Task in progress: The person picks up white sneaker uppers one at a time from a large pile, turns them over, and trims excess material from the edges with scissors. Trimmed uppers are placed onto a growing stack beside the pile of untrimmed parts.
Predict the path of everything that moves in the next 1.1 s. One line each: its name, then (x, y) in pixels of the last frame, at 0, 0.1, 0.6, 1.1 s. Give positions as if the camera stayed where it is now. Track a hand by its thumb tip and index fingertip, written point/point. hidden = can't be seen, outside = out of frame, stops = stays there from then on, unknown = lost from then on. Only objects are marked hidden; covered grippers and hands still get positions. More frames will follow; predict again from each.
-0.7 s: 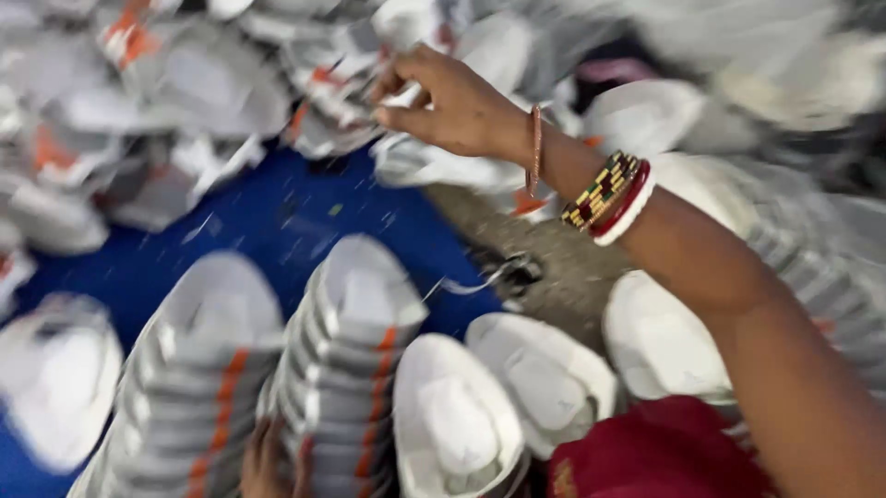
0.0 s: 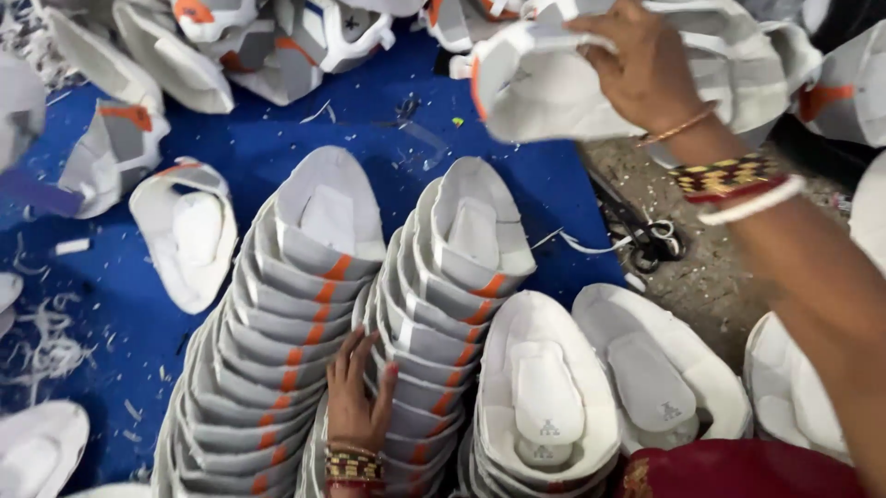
white sneaker upper with grey, blue and orange trim: (568, 80) (523, 120) (352, 348) (376, 337)
left hand: (391, 367)/(370, 335) (382, 365)/(372, 337) (280, 421)/(315, 359) (364, 401)/(345, 373)
right hand: (587, 59)/(574, 37) (558, 61)/(551, 40) (412, 288)/(382, 261) (439, 341)/(430, 307)

